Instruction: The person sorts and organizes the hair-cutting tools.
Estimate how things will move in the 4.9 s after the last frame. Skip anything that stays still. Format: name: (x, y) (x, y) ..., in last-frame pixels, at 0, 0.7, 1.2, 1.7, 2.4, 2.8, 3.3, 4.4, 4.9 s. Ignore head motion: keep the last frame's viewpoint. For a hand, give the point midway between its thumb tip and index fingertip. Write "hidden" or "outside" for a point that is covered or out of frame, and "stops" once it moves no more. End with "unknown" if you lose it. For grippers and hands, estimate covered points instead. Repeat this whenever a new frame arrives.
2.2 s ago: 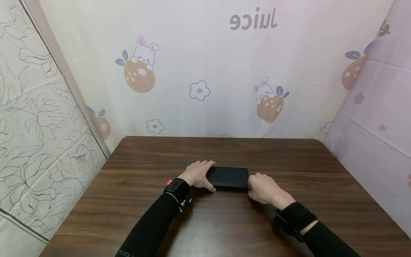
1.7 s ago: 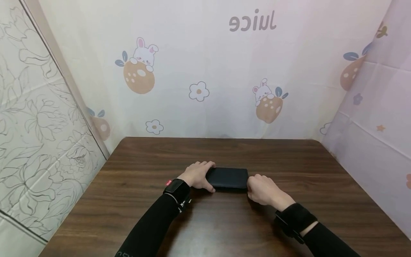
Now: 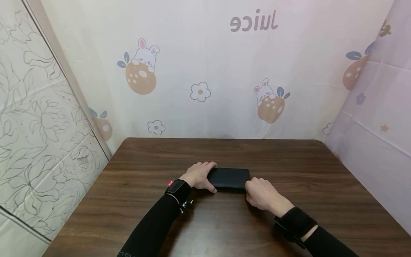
right hand: (257, 197) (255, 197) (251, 198) (250, 198) (248, 198) (246, 198) (244, 197) (241, 196) (241, 196)

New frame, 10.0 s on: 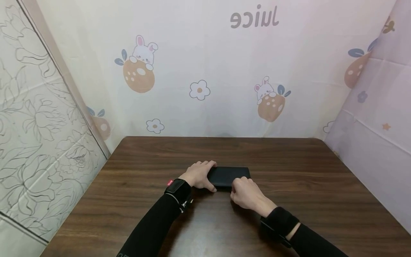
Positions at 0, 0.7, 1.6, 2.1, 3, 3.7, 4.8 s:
left hand: (224, 178) (223, 178) (223, 185) (232, 197) (234, 199) (230, 197) (230, 197)
right hand: (241, 197) (234, 197) (239, 199) (239, 200) (240, 194) (241, 180) (241, 179)

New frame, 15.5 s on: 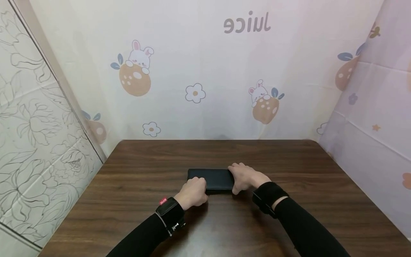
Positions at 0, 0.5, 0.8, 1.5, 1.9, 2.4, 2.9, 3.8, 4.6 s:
left hand: (208, 197) (206, 197) (205, 196) (204, 196) (200, 196) stops

